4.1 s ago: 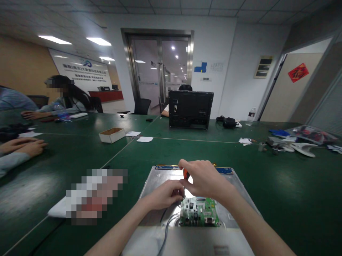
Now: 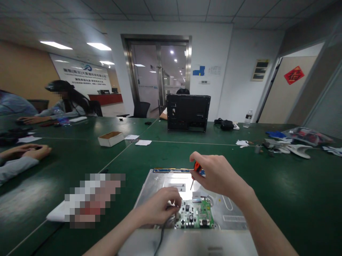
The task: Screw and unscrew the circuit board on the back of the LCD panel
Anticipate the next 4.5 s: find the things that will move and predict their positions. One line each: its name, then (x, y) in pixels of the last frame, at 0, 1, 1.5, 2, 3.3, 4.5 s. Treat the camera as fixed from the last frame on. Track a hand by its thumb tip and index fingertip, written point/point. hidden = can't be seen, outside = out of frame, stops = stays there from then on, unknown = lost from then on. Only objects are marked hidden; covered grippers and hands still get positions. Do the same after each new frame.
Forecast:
red and black screwdriver: (196, 169) (192, 179) (189, 182) (180, 195) (177, 202) (178, 201)
left hand: (175, 210)/(178, 212) (174, 226)/(176, 228) (175, 228)/(179, 230) (175, 229)/(178, 231) unknown
right hand: (194, 172)/(192, 165) (190, 181)/(189, 177) (187, 185)/(186, 182) (178, 202)/(173, 192) (174, 208)/(175, 201) (174, 205)/(178, 202)

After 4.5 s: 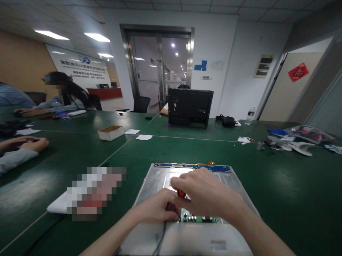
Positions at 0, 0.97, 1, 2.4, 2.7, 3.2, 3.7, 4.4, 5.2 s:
right hand: (177, 199)/(180, 195) (181, 200)/(181, 198) (181, 200)/(181, 197) (183, 202)/(181, 195) (181, 203)/(183, 197) (184, 204)/(181, 196) (185, 202)/(184, 196) (178, 203)/(184, 198) (177, 202)/(184, 198)

